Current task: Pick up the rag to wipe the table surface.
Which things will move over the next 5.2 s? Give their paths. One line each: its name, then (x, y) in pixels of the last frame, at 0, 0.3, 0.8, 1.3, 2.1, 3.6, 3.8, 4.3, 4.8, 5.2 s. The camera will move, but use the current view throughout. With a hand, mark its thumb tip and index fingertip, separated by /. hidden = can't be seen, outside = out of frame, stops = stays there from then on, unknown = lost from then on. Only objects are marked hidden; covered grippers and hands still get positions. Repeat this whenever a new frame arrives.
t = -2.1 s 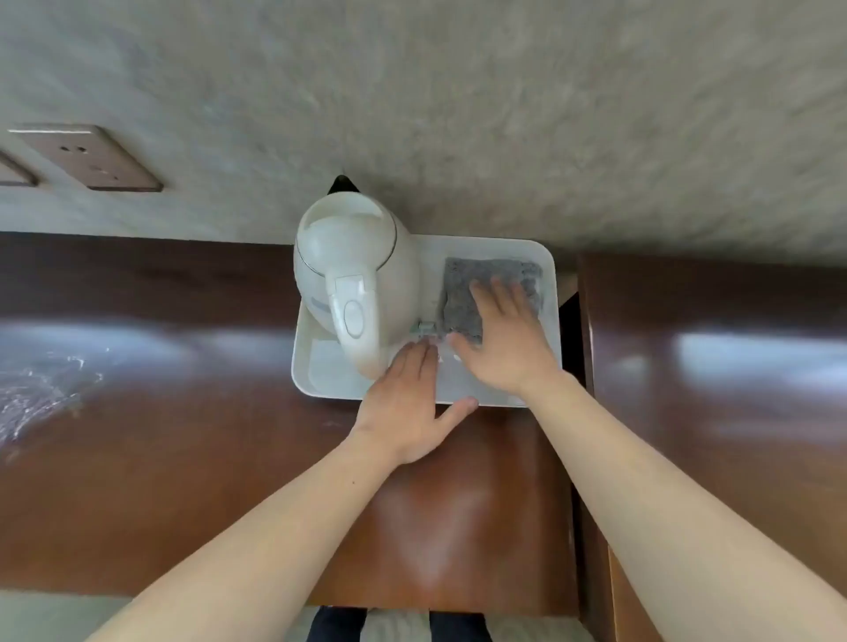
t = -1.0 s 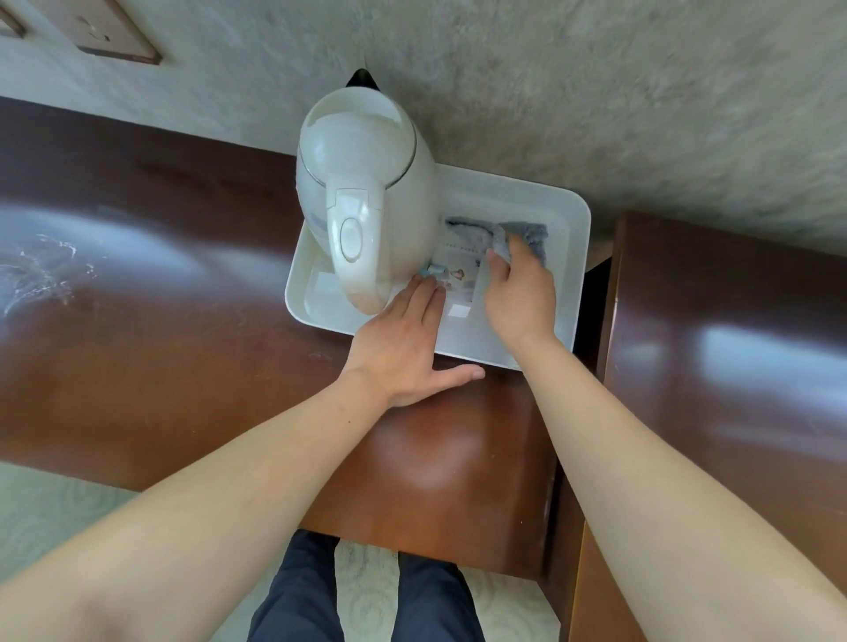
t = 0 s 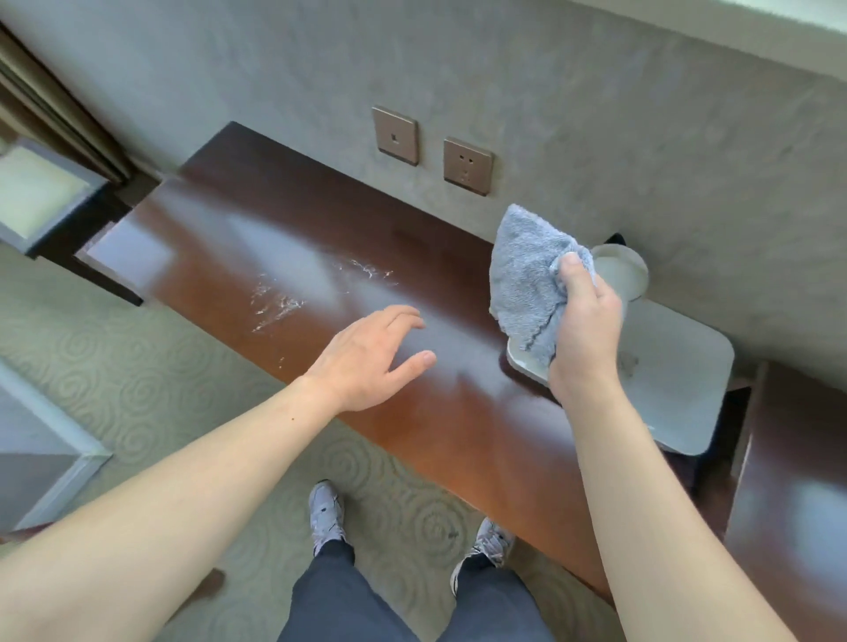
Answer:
gray cloth rag: (535, 282) (369, 283) (347, 257) (363, 241) (394, 268) (319, 268) (338, 234) (316, 229) (320, 250) (329, 205)
left hand: (430, 352)/(419, 325) (309, 332)/(311, 303) (274, 289)/(271, 257) (280, 253)/(277, 225) (289, 240)/(295, 210) (286, 234)/(295, 212) (285, 233)/(294, 211) (282, 230)/(292, 207) (281, 229)/(286, 204) (284, 230)/(282, 204)
right hand: (561, 257)/(539, 268) (394, 263)/(375, 269) (368, 251)/(350, 255) (379, 235)/(366, 233) (383, 257)/(397, 266) (301, 268)/(330, 252) (320, 230)/(346, 213) (323, 223)/(316, 240) (314, 239)/(333, 231) (314, 202)/(335, 184)

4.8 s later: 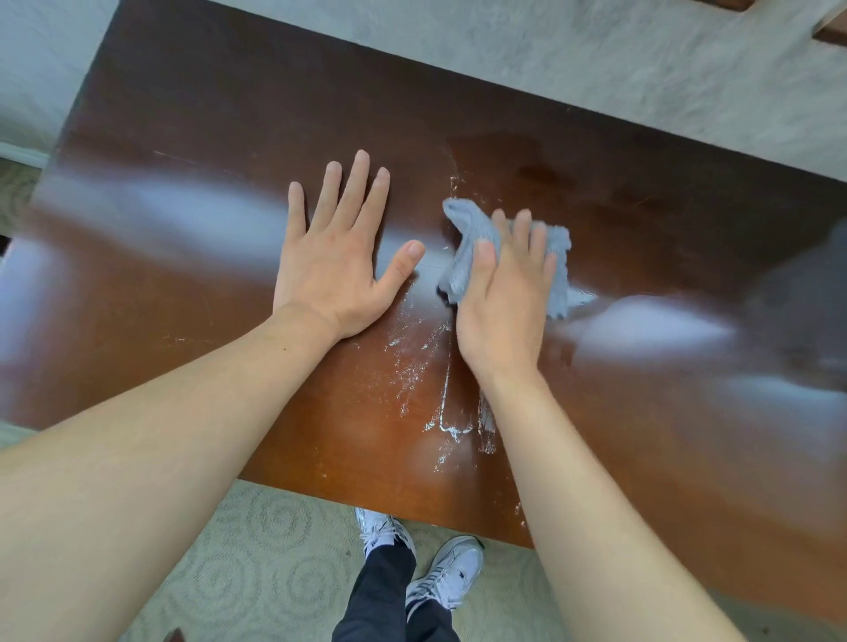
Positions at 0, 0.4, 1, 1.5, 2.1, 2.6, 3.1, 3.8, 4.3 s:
gray cloth rag: (506, 261) (469, 152) (480, 151) (484, 215) (430, 183) (425, 149) (495, 320) (431, 290) (418, 306)
left hand: (416, 237)/(380, 169) (417, 235)/(363, 170) (415, 230)/(359, 168) (414, 227)/(360, 164) (414, 228)/(361, 169) (407, 222)/(356, 170) (377, 224)/(358, 182) (350, 333)/(317, 266) (351, 334)/(317, 268)
right hand: (491, 241)/(505, 209) (432, 151)/(458, 98) (443, 147)/(474, 100) (448, 221)/(477, 169) (404, 195)/(405, 149) (398, 154)/(407, 105) (473, 313)/(473, 269) (379, 299)/(410, 239) (379, 322)/(409, 258)

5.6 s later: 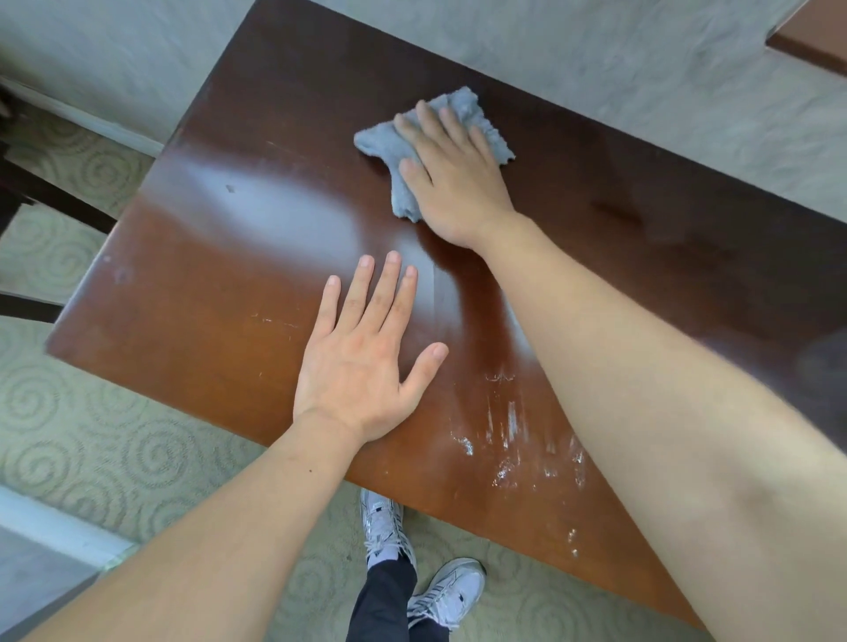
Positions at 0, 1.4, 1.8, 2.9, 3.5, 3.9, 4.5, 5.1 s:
gray cloth rag: (434, 150) (656, 395) (628, 497) (511, 438) (544, 191) (546, 342) (494, 171) (589, 266)
left hand: (436, 338)/(407, 269) (439, 349)/(404, 274) (449, 363)/(414, 279) (444, 352)/(405, 273) stops
right hand: (413, 155)/(406, 115) (642, 398)/(646, 347) (580, 496)/(631, 449) (464, 457)/(499, 395) (510, 187)/(542, 146) (521, 360)/(532, 301) (472, 177)/(474, 133) (557, 264)/(595, 219)

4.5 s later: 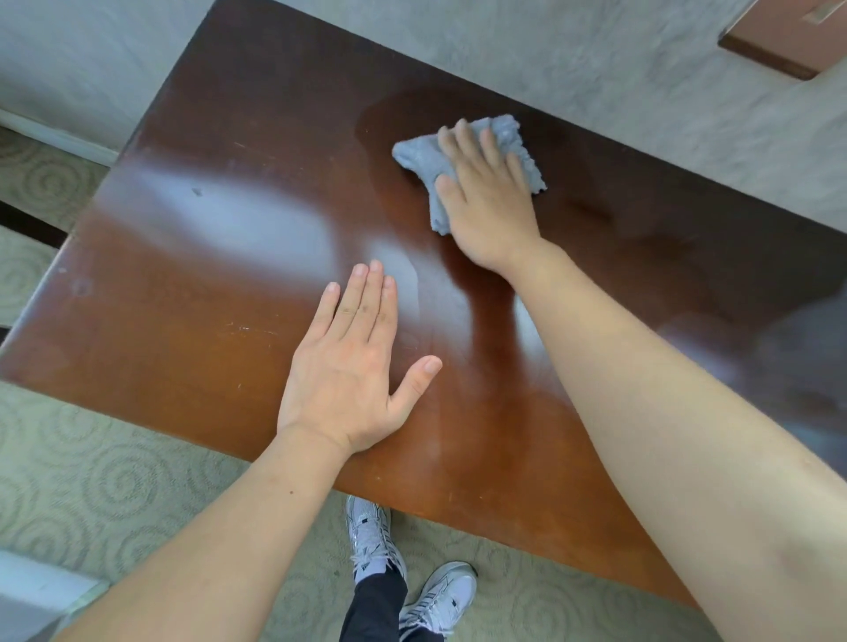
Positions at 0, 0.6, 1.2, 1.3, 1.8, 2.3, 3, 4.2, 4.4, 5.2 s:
gray cloth rag: (470, 169) (566, 259) (497, 391) (506, 424) (551, 271) (485, 373) (640, 473) (755, 311) (705, 231) (760, 348)
left hand: (431, 347)/(384, 278) (432, 347)/(386, 275) (421, 341)/(382, 277) (424, 344)/(383, 277) (415, 340)/(380, 279) (400, 334)/(378, 278) (407, 339)/(383, 280) (669, 428)/(622, 338) (677, 424)/(626, 336) (682, 424)/(623, 336)
right hand: (448, 175)/(448, 132) (536, 259)/(569, 214) (454, 421)/(477, 356) (468, 455)/(488, 386) (513, 286)/(537, 233) (439, 391)/(463, 329) (595, 483)/(635, 428) (725, 304)/(759, 273) (667, 226)/(702, 194) (723, 347)/(758, 314)

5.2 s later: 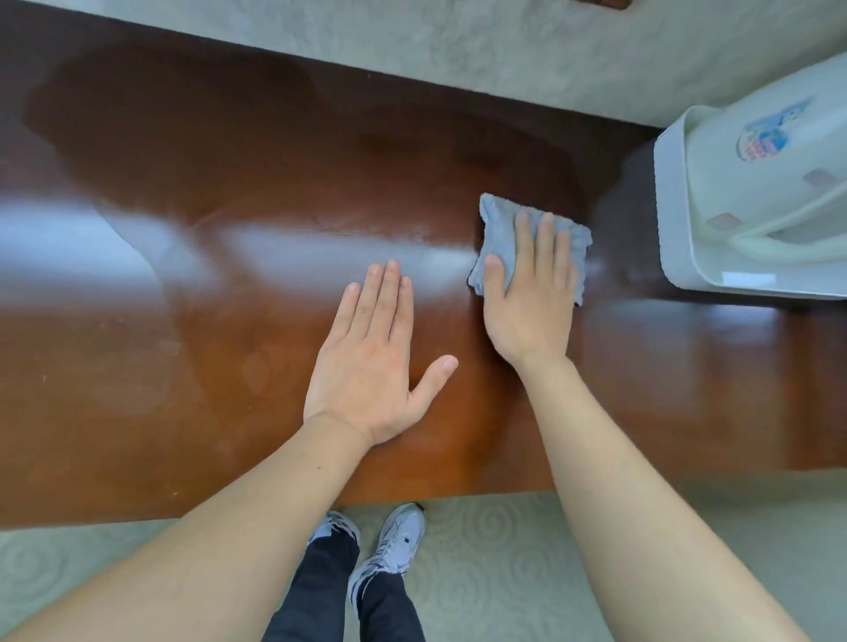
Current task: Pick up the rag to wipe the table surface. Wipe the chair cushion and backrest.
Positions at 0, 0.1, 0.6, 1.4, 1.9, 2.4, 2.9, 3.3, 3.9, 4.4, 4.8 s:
gray cloth rag: (531, 250) (516, 314) (470, 230) (492, 398) outside hidden hidden outside outside outside outside
left hand: (451, 347)/(401, 275) (447, 348)/(401, 276) (452, 348)/(400, 271) (440, 384)/(398, 313) outside unknown
right hand: (499, 259)/(527, 217) (480, 328)/(513, 281) (430, 237)/(464, 191) (490, 411)/(448, 384) outside unknown

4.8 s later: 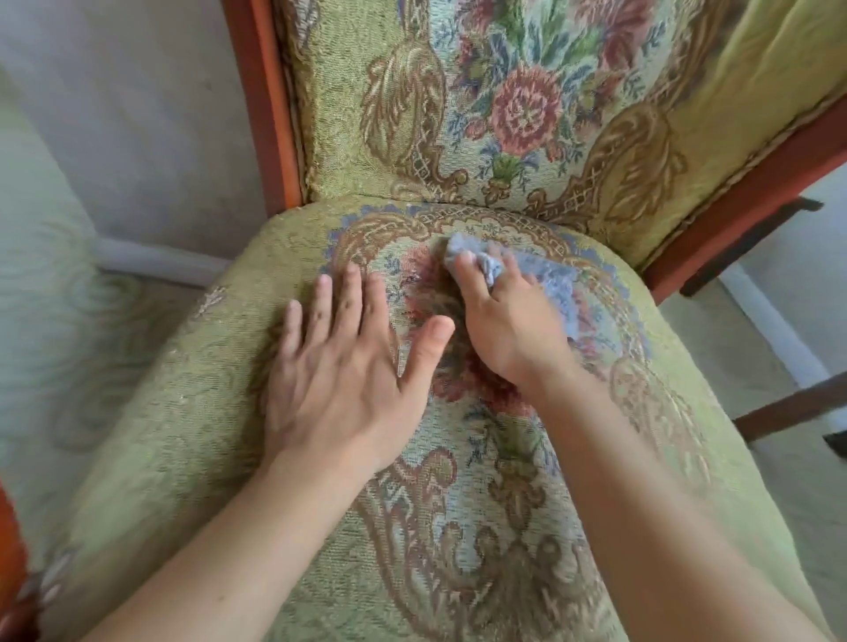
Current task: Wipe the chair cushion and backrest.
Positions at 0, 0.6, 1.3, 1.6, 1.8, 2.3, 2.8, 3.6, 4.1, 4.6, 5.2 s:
gray cloth rag: (516, 281) (641, 294) (567, 331) (524, 365) (617, 353) (633, 329) (476, 233) (389, 209) (347, 203) (397, 228) (602, 315)
left hand: (435, 318)/(371, 255) (438, 321)/(366, 263) (463, 340)/(368, 266) (470, 346)/(368, 266) (481, 370)/(375, 270) (494, 383)/(373, 268) (497, 388)/(371, 269) (492, 377)/(373, 277) (488, 378)/(371, 271) (492, 379)/(372, 268) (474, 354)/(375, 269)
right hand: (463, 273)/(450, 257) (750, 216)/(677, 241) (509, 331)/(504, 296) (535, 354)/(479, 360) (704, 305)/(610, 304) (569, 290)/(561, 277) (433, 209)/(435, 217) (391, 150)/(382, 203) (312, 185)/(340, 226) (380, 216)/(433, 246) (597, 309)/(576, 341)

